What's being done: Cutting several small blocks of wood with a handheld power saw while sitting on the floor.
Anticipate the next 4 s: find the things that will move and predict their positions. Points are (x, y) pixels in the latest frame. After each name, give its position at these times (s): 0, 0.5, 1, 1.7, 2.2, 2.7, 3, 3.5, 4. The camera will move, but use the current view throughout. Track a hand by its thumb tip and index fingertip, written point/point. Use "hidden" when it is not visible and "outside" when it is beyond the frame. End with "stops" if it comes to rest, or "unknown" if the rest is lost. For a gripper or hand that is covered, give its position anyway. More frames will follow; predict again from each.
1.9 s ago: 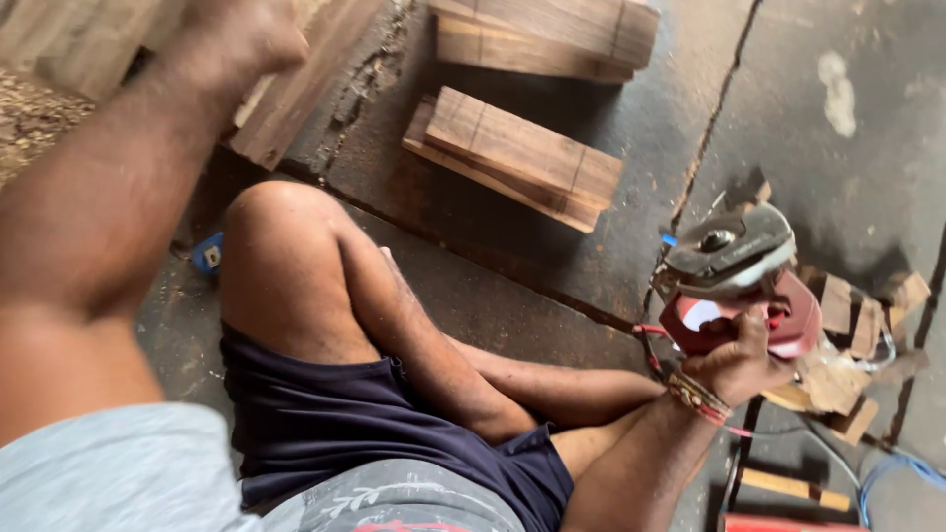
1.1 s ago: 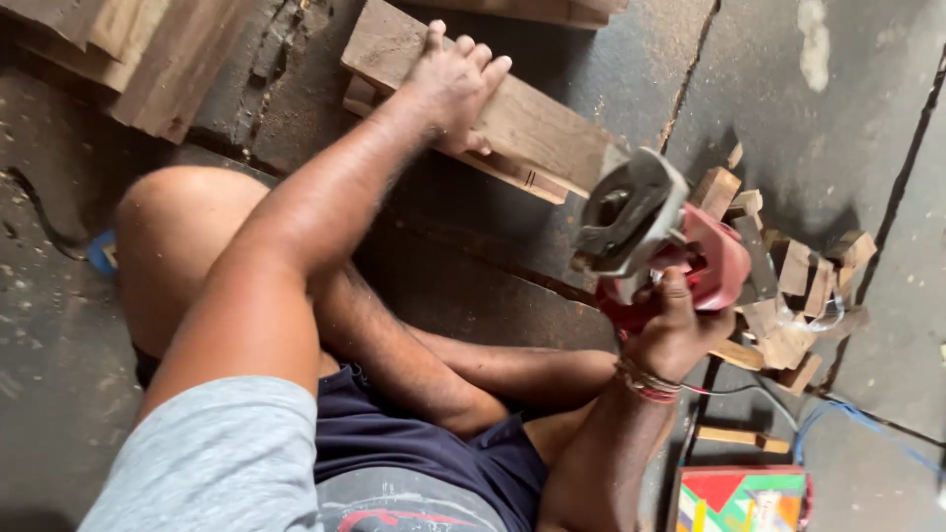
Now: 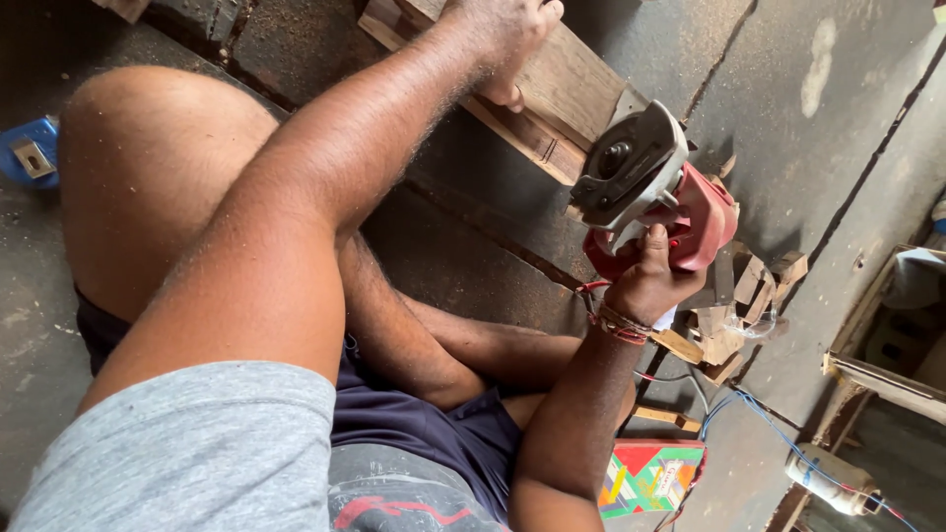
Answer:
red and grey handheld power saw: (653, 192) (667, 158) (685, 122) (758, 228) (637, 209) (637, 192) (641, 182) (658, 151) (690, 100)
wooden block with pencil marks: (532, 59) (530, 55) (530, 52) (517, 37) (521, 50) (521, 57) (521, 56) (527, 59) (531, 59)
left hand: (511, 104)/(534, 8) (510, 101)/(544, 2) (508, 97)/(541, 3) (506, 60)/(532, 3) (485, 92)/outside stops
right hand: (656, 227)/(677, 214) (674, 190)/(689, 184) (697, 158)/(719, 147) (771, 265)/(808, 245) (639, 247)/(662, 236) (639, 228)/(678, 209) (645, 218)/(664, 209) (667, 189)/(685, 182) (702, 133)/(741, 114)

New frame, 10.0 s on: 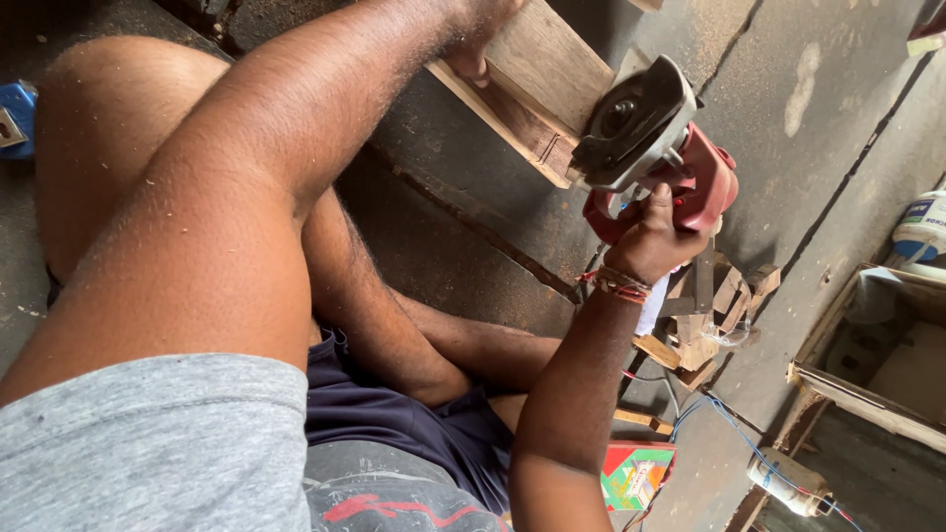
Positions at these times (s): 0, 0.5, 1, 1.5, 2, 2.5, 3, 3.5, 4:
red and grey handheld power saw: (655, 148) (671, 125) (709, 140) (638, 253) (632, 251) (645, 247) (633, 256) (669, 269) (642, 201)
wooden block with pencil marks: hidden hidden (501, 83) (604, 12) outside outside hidden hidden hidden
pale wooden block: hidden hidden hidden hidden hidden outside (505, 45) (506, 35) (530, 42)
right hand: (662, 182)/(680, 177) (679, 166)/(697, 157) (737, 164)/(736, 143) (672, 297)/(669, 308) (685, 300)/(679, 288) (687, 291)/(682, 289) (670, 311)/(663, 301) (683, 310)/(704, 283) (635, 244)/(664, 226)

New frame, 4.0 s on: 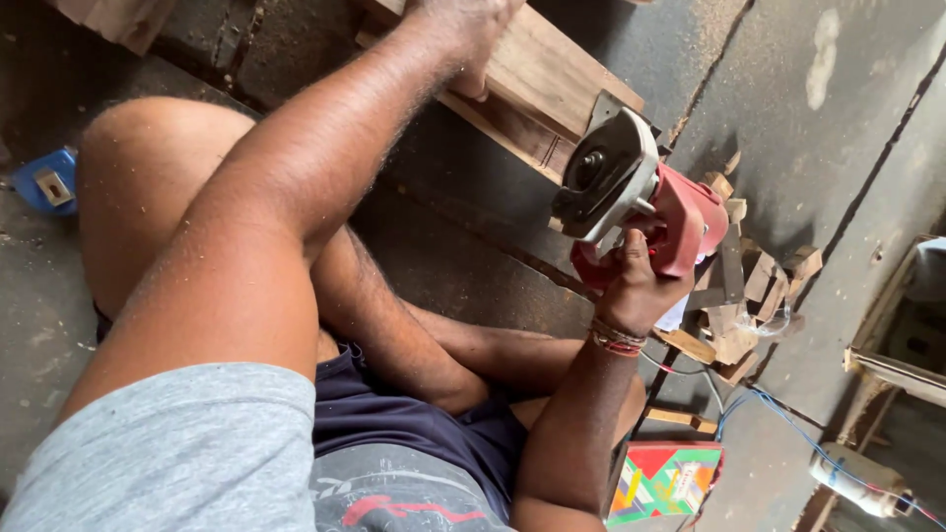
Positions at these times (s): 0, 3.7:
red and grey handheld power saw: (636, 192) (611, 179)
right hand: (632, 233)/(661, 215) (618, 221)/(658, 192)

